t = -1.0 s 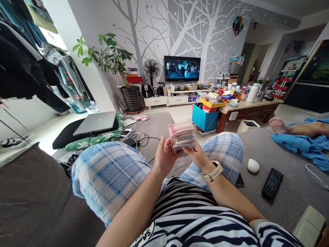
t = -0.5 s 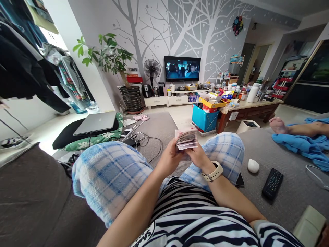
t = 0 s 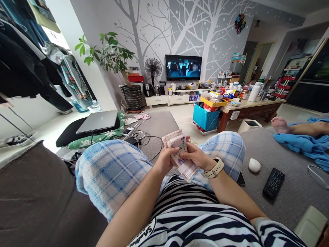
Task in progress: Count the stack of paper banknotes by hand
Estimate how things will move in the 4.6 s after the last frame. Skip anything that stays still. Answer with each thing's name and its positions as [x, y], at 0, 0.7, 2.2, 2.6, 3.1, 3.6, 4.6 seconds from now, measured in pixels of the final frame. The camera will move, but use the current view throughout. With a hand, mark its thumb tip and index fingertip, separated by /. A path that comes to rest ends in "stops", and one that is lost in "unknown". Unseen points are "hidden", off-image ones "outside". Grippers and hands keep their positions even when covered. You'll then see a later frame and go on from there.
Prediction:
stack of paper banknotes: [180, 154] [164, 151] [167, 154] [167, 153] [168, 153] [167, 153] [174, 154]
left hand: [180, 149]/[182, 132] [158, 140]/[154, 125] [162, 139]/[160, 136] [161, 138]/[158, 134] [162, 138]/[160, 132] [161, 137]/[158, 132] [172, 144]/[167, 134]
right hand: [180, 156]/[177, 148] [176, 177]/[171, 162] [177, 176]/[176, 162] [176, 175]/[175, 162] [176, 174]/[176, 160] [176, 171]/[175, 159] [175, 150]/[175, 150]

